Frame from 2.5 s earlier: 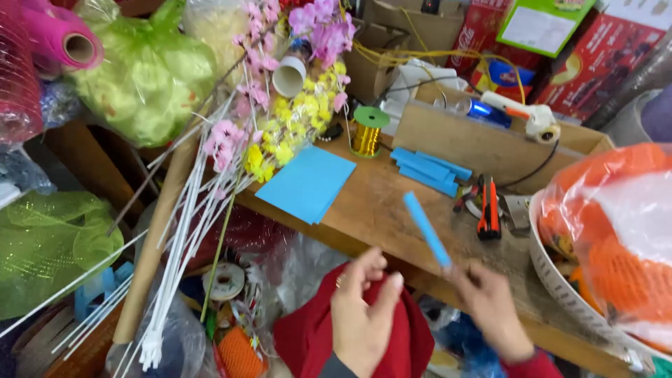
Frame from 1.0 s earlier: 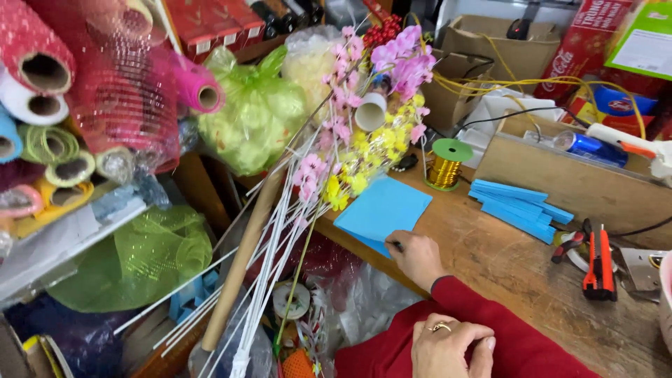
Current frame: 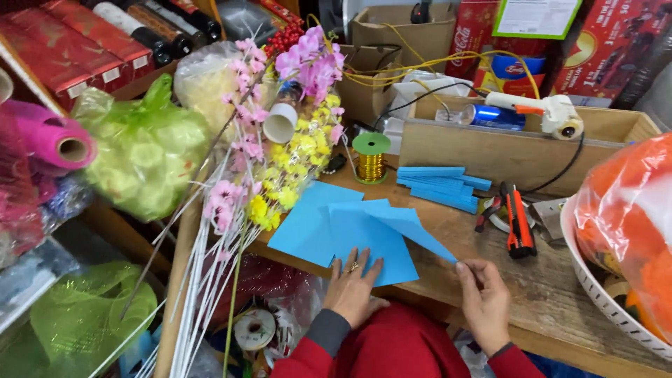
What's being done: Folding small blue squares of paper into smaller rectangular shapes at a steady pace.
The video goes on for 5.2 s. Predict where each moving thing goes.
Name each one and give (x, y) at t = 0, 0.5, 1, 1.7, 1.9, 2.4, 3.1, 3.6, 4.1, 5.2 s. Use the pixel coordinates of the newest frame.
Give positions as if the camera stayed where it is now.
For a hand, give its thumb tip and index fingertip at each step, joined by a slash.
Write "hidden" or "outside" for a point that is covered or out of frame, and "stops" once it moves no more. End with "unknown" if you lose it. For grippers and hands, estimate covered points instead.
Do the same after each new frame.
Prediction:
blue paper sheet: (404, 225) (412, 230) (418, 234) (414, 226) (412, 223) (408, 220) (402, 221) (396, 221) (402, 224) (396, 228)
blue paper sheet: (370, 245) (320, 224) stops

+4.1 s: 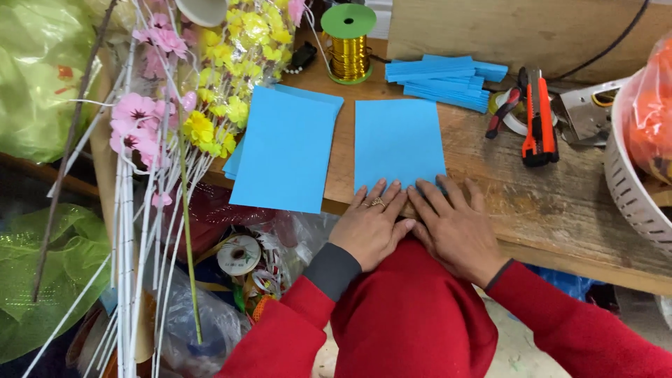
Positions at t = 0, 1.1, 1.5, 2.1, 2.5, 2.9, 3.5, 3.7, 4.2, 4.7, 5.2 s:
left hand: (413, 221)/(404, 194) (388, 223)/(384, 190) (365, 225)/(355, 189) (375, 234)/(349, 190) (386, 204)/(395, 186) (384, 200)/(394, 189) (379, 195)/(387, 182) (392, 204)/(390, 182) (394, 210)/(392, 187) stops
right hand: (412, 223)/(410, 191) (450, 221)/(447, 191) (448, 220)/(452, 186) (401, 192)/(404, 185) (425, 190)/(431, 196) (435, 201)/(429, 194) (426, 187)/(417, 180) (431, 192)/(414, 185) (418, 209)/(412, 188) (409, 210)/(404, 191) (447, 205)/(440, 191)

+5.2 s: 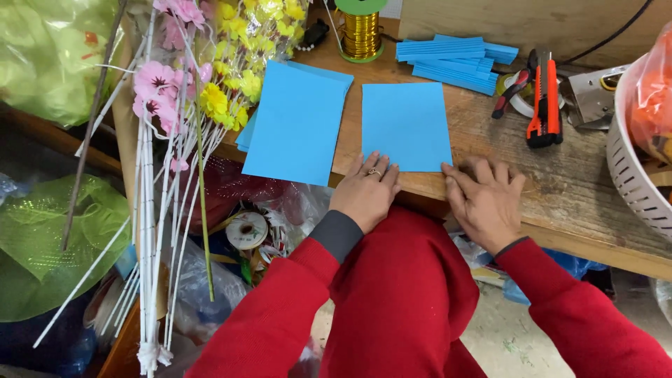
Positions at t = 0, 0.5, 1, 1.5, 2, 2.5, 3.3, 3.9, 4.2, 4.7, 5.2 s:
blue paper sheet: (405, 127) (405, 126) (405, 129) (391, 135) (421, 115) (418, 142) stops
left hand: (399, 186)/(396, 167) (442, 198)/(439, 169) (377, 195)/(375, 164) (355, 198)/(343, 167) (403, 179)/(407, 159) (399, 189)/(397, 175) (389, 175)/(394, 175) (393, 176)/(395, 181) (390, 188)/(401, 181) (387, 192)/(401, 181) (397, 193)/(406, 182)
right hand: (450, 183)/(444, 169) (451, 183)/(449, 172) (458, 184)/(455, 173) (396, 200)/(393, 171) (424, 163)/(430, 169) (432, 203)/(430, 168) (433, 168)/(430, 166) (429, 192)/(414, 178) (422, 199)/(413, 180) (414, 201)/(408, 177) (460, 198)/(453, 179)

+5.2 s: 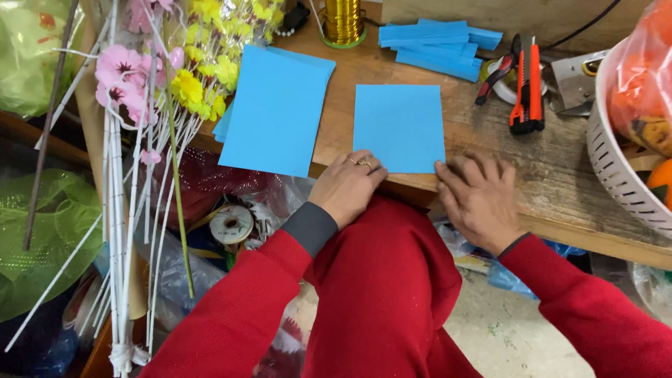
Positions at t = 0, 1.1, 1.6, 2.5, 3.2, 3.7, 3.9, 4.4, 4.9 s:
blue paper sheet: (398, 128) (408, 133) (403, 136) (387, 118) stops
left hand: (380, 182)/(390, 170) (274, 256)/(248, 206) (298, 346)/(271, 292) (386, 161)/(395, 142) (369, 165)/(381, 157) (375, 160)/(378, 157) (377, 159)/(378, 157) (378, 166)/(380, 163) (390, 182)/(389, 152)
right hand: (442, 186)/(436, 166) (447, 190)/(441, 162) (435, 188)/(433, 155) (420, 162)/(408, 146) (419, 159)/(417, 152) (419, 156)/(408, 153) (421, 156)/(406, 156) (416, 163)/(405, 157) (406, 175)/(396, 158)

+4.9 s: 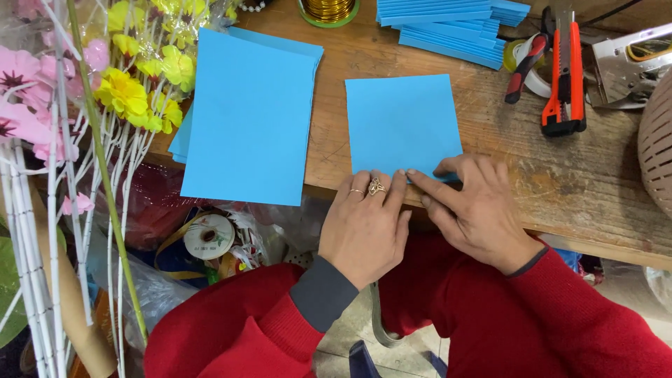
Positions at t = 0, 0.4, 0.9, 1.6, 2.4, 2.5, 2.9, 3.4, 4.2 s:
blue paper sheet: (403, 128) (404, 129) (404, 128) (407, 131) (382, 136) (367, 114) (374, 145) (390, 135) (402, 130)
left hand: (408, 213)/(404, 172) (403, 214)/(402, 172) (470, 237)/(440, 177) (394, 236)/(360, 180) unknown
right hand: (426, 198)/(411, 177) (431, 203)/(418, 180) (475, 205)/(463, 177) (475, 204)/(467, 178) (391, 188)/(385, 193) (399, 201)/(408, 173) (420, 212)/(413, 190) (444, 185)/(442, 169) (436, 172)/(428, 166)

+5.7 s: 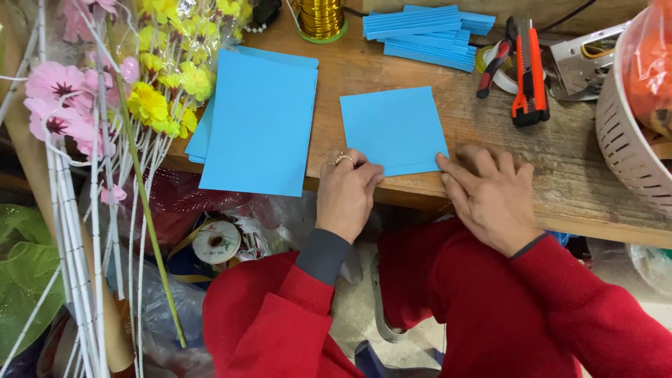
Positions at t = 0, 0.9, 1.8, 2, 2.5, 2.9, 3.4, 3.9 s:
blue paper sheet: (394, 131) (396, 131) (424, 115) (409, 136) (390, 135) stops
left hand: (384, 172)/(381, 173) (391, 209)/(366, 166) (404, 201)/(405, 161) (389, 188)/(399, 164) (375, 177)/(384, 165) (381, 166)/(381, 158) (385, 166)/(383, 161) (382, 171)/(382, 166)
right hand: (447, 181)/(440, 165) (454, 179)/(445, 162) (440, 165)/(441, 161) (436, 165)/(443, 160) (428, 172)/(424, 165) (425, 164)/(424, 157) (426, 169)/(422, 162) (407, 189)/(400, 169)

